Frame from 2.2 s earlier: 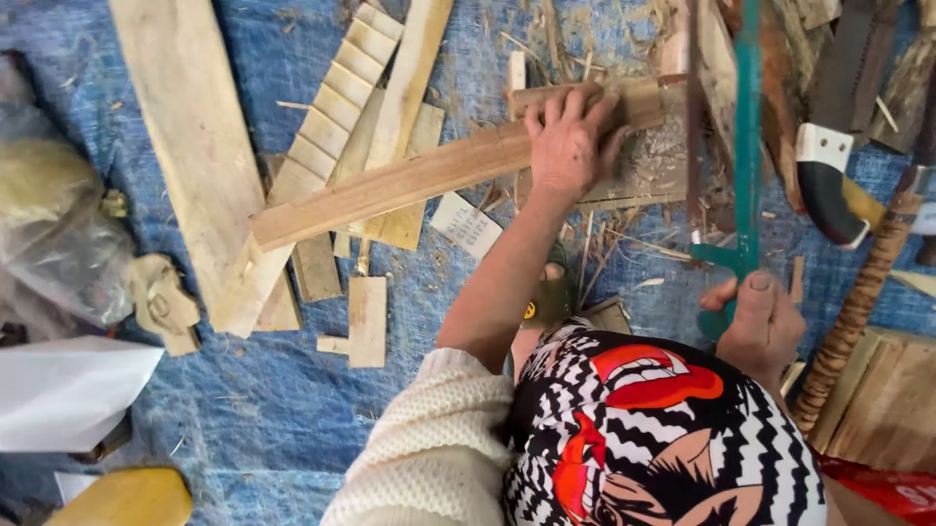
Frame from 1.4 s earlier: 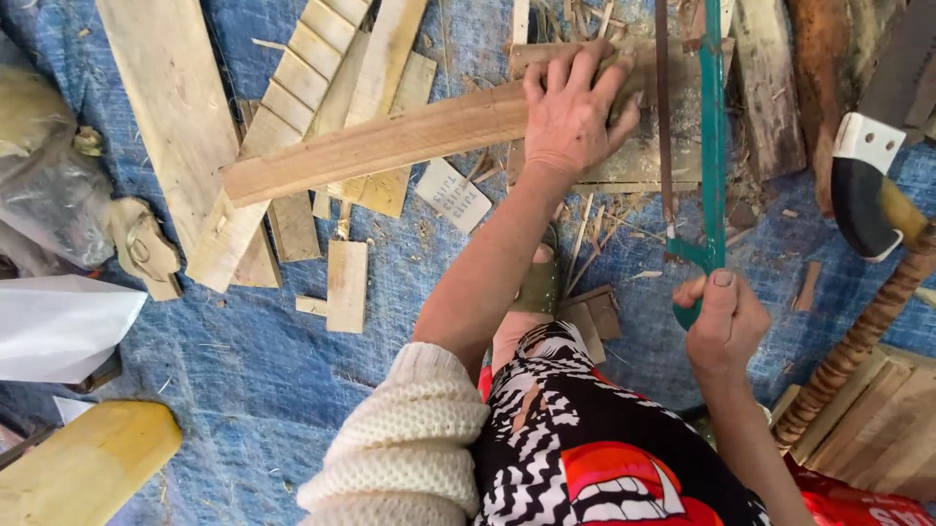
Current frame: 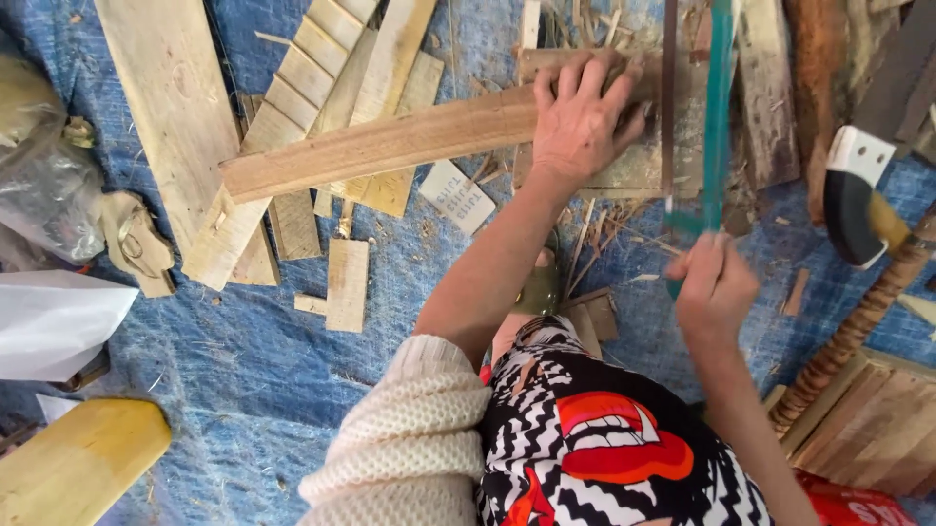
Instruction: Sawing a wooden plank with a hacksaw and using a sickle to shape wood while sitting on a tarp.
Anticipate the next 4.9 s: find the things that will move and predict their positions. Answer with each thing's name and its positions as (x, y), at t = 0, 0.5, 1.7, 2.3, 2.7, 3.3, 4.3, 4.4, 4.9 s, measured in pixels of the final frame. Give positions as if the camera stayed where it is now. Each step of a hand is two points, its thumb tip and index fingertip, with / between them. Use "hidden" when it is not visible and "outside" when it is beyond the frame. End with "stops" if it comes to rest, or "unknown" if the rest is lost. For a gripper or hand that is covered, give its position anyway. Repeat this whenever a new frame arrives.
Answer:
green-framed hacksaw: (718, 95) (709, 151) (701, 137) (712, 177) (694, 188) (773, 195) (692, 165) stops
right hand: (707, 250)/(681, 275) (701, 299)/(678, 315) (698, 286)/(679, 307) (699, 321)/(675, 332) (688, 333)/(669, 345) (757, 362)/(730, 373) (693, 309)/(671, 326) (691, 309)/(669, 326) (685, 311)/(664, 328)

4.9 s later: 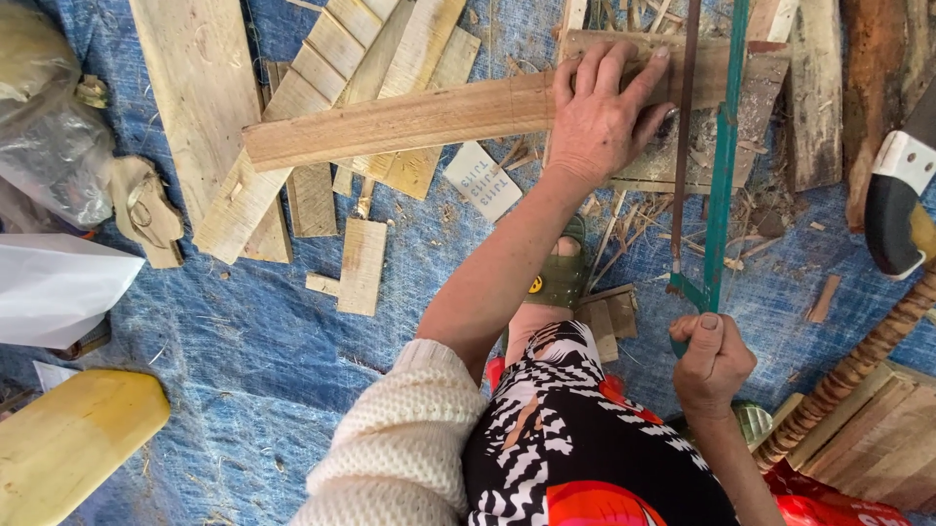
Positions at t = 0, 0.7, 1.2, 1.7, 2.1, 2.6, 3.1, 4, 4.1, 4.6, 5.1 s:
green-framed hacksaw: (724, 167) (726, 162) (724, 164) (730, 163) (727, 165) (727, 166) (731, 167) (730, 163) (728, 164) (727, 148) (735, 104)
right hand: (708, 317)/(683, 333) (718, 313)/(693, 330) (714, 313)/(689, 332) (717, 317)/(692, 332) (715, 317)/(689, 333) (714, 317)/(689, 334) (715, 313)/(692, 333) (720, 311)/(697, 331) (720, 311)/(697, 331) (721, 296)/(696, 312) (723, 264)/(698, 272)

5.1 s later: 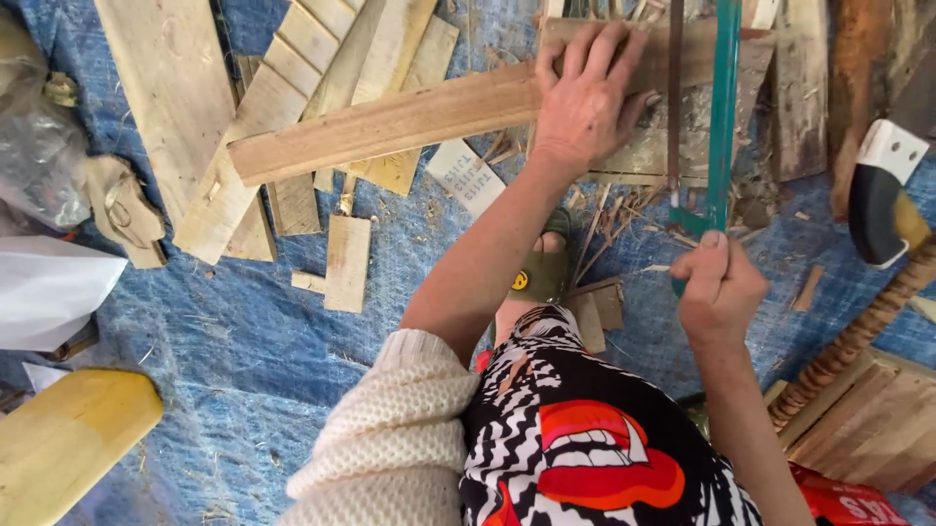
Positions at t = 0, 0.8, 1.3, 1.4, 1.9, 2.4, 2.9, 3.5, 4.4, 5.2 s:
green-framed hacksaw: (724, 88) (725, 67) (720, 87) (716, 157) (722, 171) (715, 150) (698, 169) (706, 165) (706, 148) (728, 130)
right hand: (711, 253)/(687, 261) (708, 244)/(689, 257) (707, 256)/(682, 277) (702, 306)/(679, 321) (704, 321)/(684, 335) (706, 304)/(684, 315) (700, 320)/(686, 335) (672, 359)/(689, 329) (681, 319)/(685, 318) (699, 297)/(703, 302)

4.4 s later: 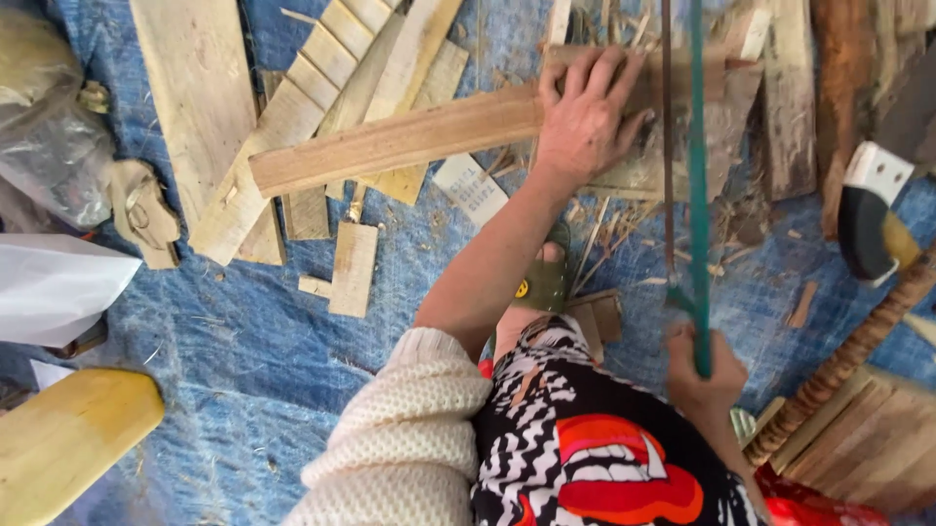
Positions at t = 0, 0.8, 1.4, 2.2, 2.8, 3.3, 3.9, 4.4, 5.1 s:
green-framed hacksaw: (698, 178) (718, 163) (713, 166) (708, 163) (715, 107) (709, 108) (699, 194) (697, 200) (783, 105)
right hand: (675, 338)/(678, 338) (692, 318)/(695, 323) (688, 320)/(694, 325) (681, 314)/(684, 317) (682, 269)/(687, 271) (678, 269)/(683, 269) (671, 331)/(677, 336) (666, 340)/(676, 343) (722, 261)/(719, 263)

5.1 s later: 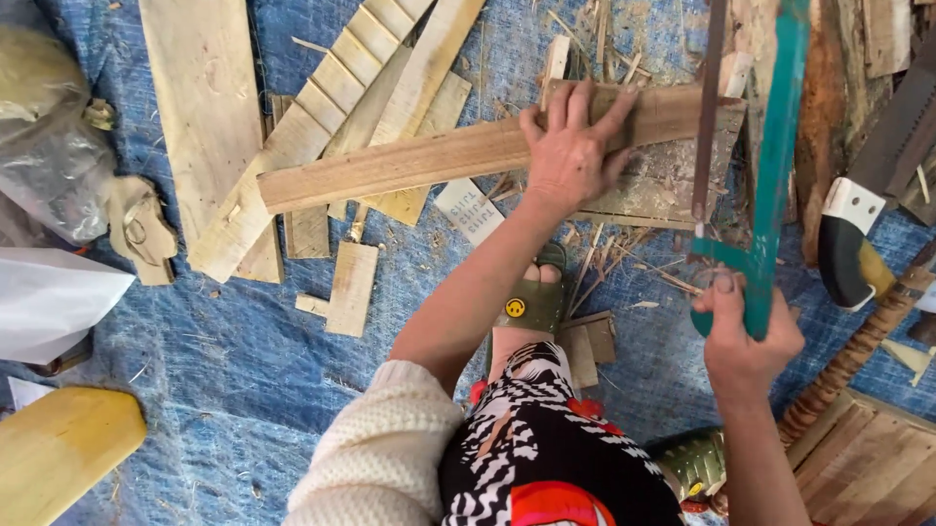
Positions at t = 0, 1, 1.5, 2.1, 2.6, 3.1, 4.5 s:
green-framed hacksaw: (777, 131) (708, 163) (697, 167) (696, 172) stops
long brown wooden plank: (493, 148) (507, 137) stops
right hand: (720, 280)/(718, 281) (688, 316)/(691, 322) (679, 316)/(684, 320) (673, 320)/(678, 323) stops

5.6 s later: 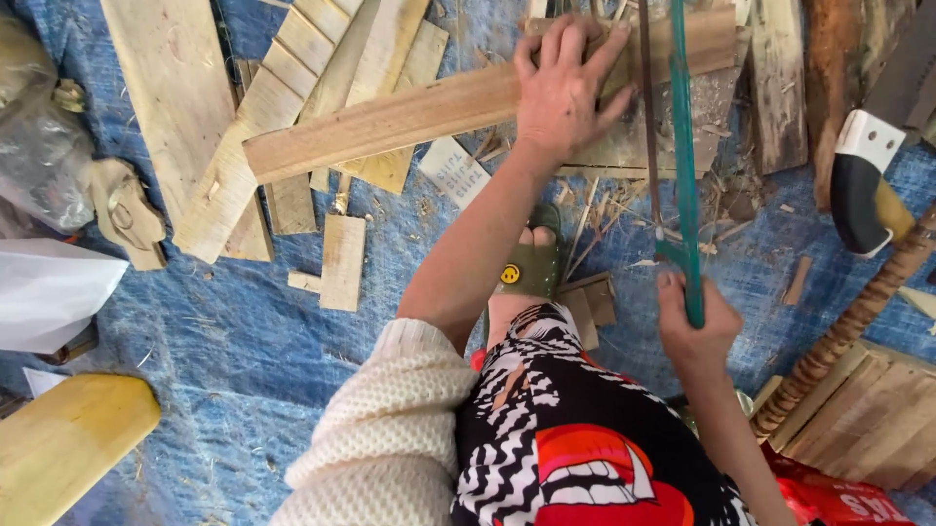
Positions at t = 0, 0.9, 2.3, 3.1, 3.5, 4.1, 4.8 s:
green-framed hacksaw: (684, 129) (689, 122) (690, 129) (688, 112) (691, 94) (691, 90) (686, 88)
right hand: (666, 276)/(669, 280) (655, 280)/(665, 285) (654, 283)/(662, 288) (654, 266)/(662, 266) (656, 254)/(662, 256) (656, 241)/(663, 242) (657, 248)/(664, 246)

